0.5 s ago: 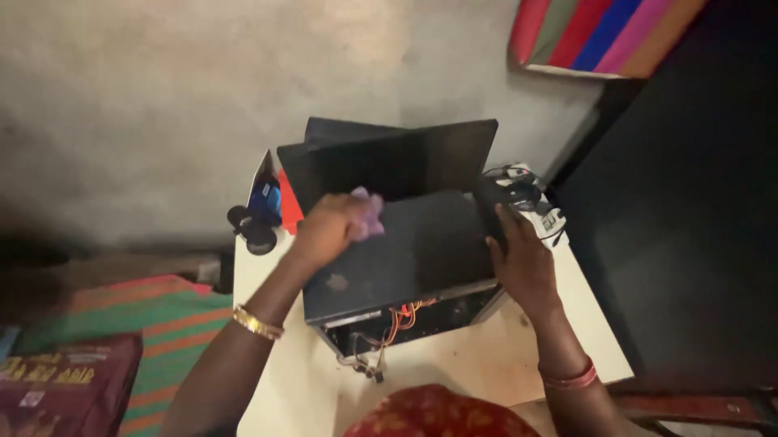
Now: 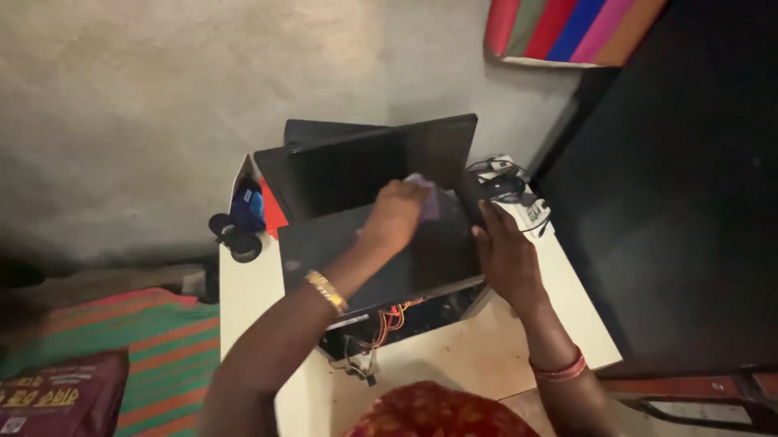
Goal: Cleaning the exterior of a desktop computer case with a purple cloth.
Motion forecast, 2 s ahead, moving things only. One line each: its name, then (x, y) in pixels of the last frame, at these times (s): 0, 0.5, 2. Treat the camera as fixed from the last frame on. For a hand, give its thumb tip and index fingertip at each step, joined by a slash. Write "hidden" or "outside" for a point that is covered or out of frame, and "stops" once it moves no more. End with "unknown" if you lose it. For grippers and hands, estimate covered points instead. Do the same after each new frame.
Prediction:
purple cloth: (423, 197) (448, 213) (473, 229)
left hand: (415, 211)/(424, 195) (440, 221)/(455, 200) (474, 216)/(487, 207)
right hand: (475, 231)/(484, 201) (477, 231)/(483, 204) (522, 228)/(525, 195)

